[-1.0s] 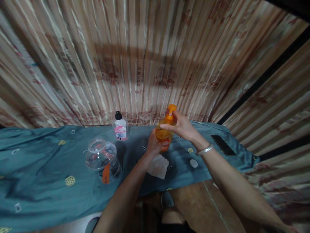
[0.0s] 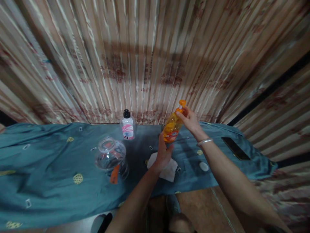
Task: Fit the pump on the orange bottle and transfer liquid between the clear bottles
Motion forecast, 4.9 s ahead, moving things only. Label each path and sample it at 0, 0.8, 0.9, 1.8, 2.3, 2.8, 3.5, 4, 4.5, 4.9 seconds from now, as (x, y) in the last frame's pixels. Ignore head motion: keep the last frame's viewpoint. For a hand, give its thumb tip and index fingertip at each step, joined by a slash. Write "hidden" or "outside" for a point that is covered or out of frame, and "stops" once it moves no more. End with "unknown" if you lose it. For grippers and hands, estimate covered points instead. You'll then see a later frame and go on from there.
small clear bottle with pink label: (128, 128) (128, 128) (128, 128) (154, 144) (148, 182) (156, 198) (154, 191) stops
black bottle cap: (127, 114) (127, 114) (127, 114) (159, 126) (151, 158) (160, 170) (159, 164) stops
left hand: (173, 144)/(164, 132) (143, 190)/(145, 176) (142, 191)/(144, 178) (145, 197)/(141, 173) (154, 201)/(148, 172) (161, 221)/(158, 186) (155, 215)/(154, 183) (154, 211)/(152, 181) stops
right hand: (174, 112)/(177, 106) (145, 142)/(151, 133) (137, 139)/(146, 128) (149, 147)/(156, 141) (151, 180)/(150, 158) (161, 167)/(158, 162) (158, 168)/(158, 160) (158, 166)/(157, 161) (156, 168)/(153, 159) (157, 168)/(154, 159)

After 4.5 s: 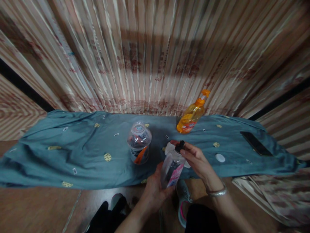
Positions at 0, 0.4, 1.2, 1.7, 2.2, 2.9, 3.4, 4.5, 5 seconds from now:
small clear bottle with pink label: (172, 170) (173, 170) (174, 170) (177, 172) (176, 172) (176, 169) (167, 166) (180, 141) (179, 140)
black bottle cap: (180, 146) (181, 147) (182, 146) (191, 145) (205, 147) (205, 151) (206, 154) stops
left hand: (175, 187)/(170, 164) (176, 186)/(171, 164) (176, 186)/(171, 164) (177, 192)/(174, 168) (177, 189)/(172, 165) (179, 188)/(173, 164) (174, 179)/(162, 156) (146, 158)/(132, 144) (148, 158)/(137, 145)
right hand: (180, 151)/(174, 144) (180, 151)/(175, 144) (180, 152)/(179, 146) (194, 149)/(185, 143) (204, 150)/(203, 145) (197, 150)/(198, 141) (172, 174)/(166, 162) (176, 147)/(179, 143) unknown

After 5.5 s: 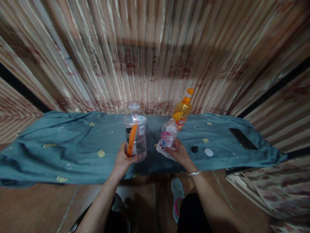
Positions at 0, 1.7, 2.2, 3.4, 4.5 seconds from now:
large clear bottle with orange label: (136, 133) (135, 130) (133, 134) (136, 140) (136, 139)
left hand: (141, 155)/(131, 145) (125, 146)/(124, 134) (116, 145)/(121, 139) (116, 143)/(121, 142) (113, 142)/(120, 140)

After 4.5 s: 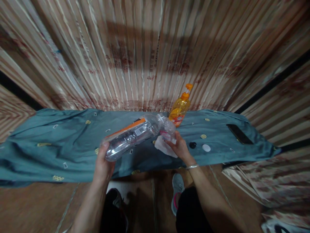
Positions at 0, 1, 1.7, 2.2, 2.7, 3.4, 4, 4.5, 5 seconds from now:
large clear bottle with orange label: (134, 137) (134, 137) (135, 137) (132, 135) (133, 137) (128, 138) (129, 134) stops
left hand: (110, 139)/(116, 138) (109, 140)/(116, 135) (110, 140)/(116, 137) (106, 139)/(112, 134) (107, 139)/(111, 132) (102, 142)/(105, 138) (105, 133)/(107, 130) (106, 131)/(104, 125) (105, 134)/(101, 125)
right hand: (166, 140)/(169, 132) (167, 139)/(171, 131) (168, 139)/(171, 132) (167, 138)/(171, 131) (169, 137)/(173, 130) (169, 138)/(175, 130) stops

